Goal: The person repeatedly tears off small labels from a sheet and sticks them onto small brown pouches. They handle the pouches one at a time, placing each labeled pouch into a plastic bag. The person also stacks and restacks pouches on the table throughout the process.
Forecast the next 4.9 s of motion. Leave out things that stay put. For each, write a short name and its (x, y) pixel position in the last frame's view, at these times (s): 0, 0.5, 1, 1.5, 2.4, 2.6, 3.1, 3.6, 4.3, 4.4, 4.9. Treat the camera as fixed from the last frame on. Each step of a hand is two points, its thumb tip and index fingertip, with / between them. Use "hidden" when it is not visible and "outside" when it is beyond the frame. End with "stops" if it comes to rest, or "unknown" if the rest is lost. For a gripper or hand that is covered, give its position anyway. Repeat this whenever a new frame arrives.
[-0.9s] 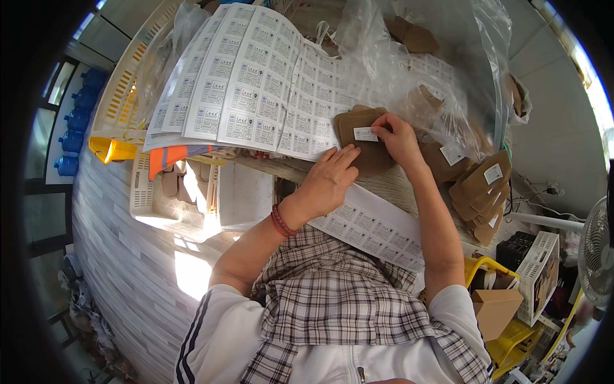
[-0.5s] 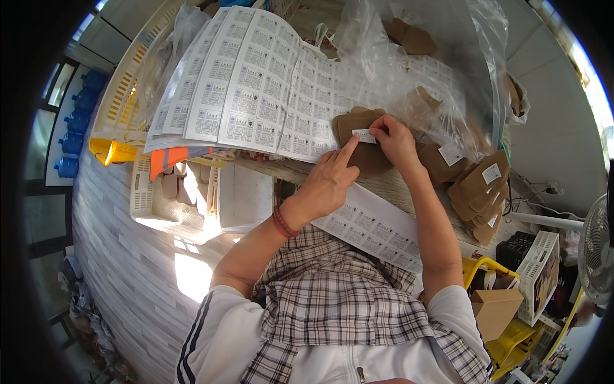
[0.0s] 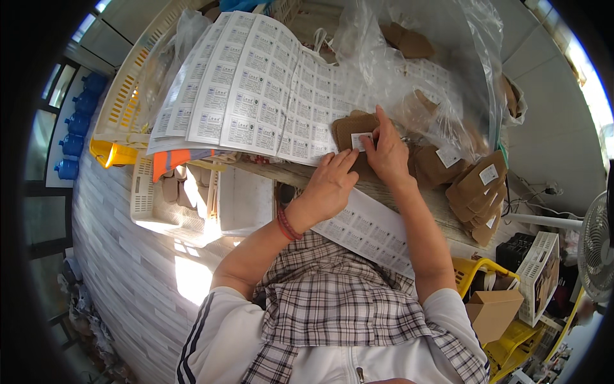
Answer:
brown pouch: (360, 149) (362, 147) (458, 155) (490, 180) stops
small white label: (362, 141) (365, 138) (466, 148) (496, 175) stops
partly used label sheet: (365, 230) (365, 230) (365, 230) (351, 226) (348, 230) (354, 229) (351, 239) (341, 248) (313, 238) stops
left hand: (350, 182)/(346, 183) (349, 185)/(345, 188) (345, 183)/(344, 183) (310, 189)/(307, 186) (291, 200)/(281, 177) (290, 202)/(287, 194) (292, 221)/(297, 209) (270, 215)/(272, 209) (345, 206)/(342, 202) (345, 204)/(343, 201) (347, 199)/(347, 194)
right hand: (367, 137)/(372, 125) (378, 130)/(381, 128) (489, 156)/(496, 148) (377, 245)/(396, 210) (404, 231)/(425, 215) (423, 241)/(438, 225) (408, 259)/(414, 242) (411, 232)/(419, 230) (380, 205)/(383, 199) stops

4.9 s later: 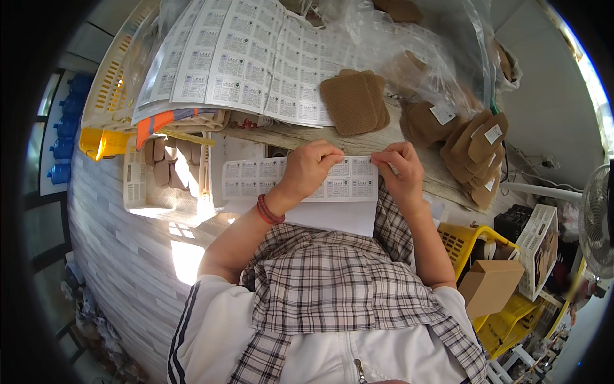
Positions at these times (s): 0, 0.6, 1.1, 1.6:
partly used label sheet: (307, 197) (309, 195) (293, 183) (293, 172)
small white label: (363, 166) (369, 163) (393, 95) (352, 101)
left hand: (340, 159)/(340, 154) (344, 154)/(342, 154) (340, 161)/(339, 162) (348, 149)/(345, 149)
right hand: (378, 162)/(378, 156) (382, 160)/(386, 160) (406, 88)/(404, 89) (361, 90)/(363, 88)

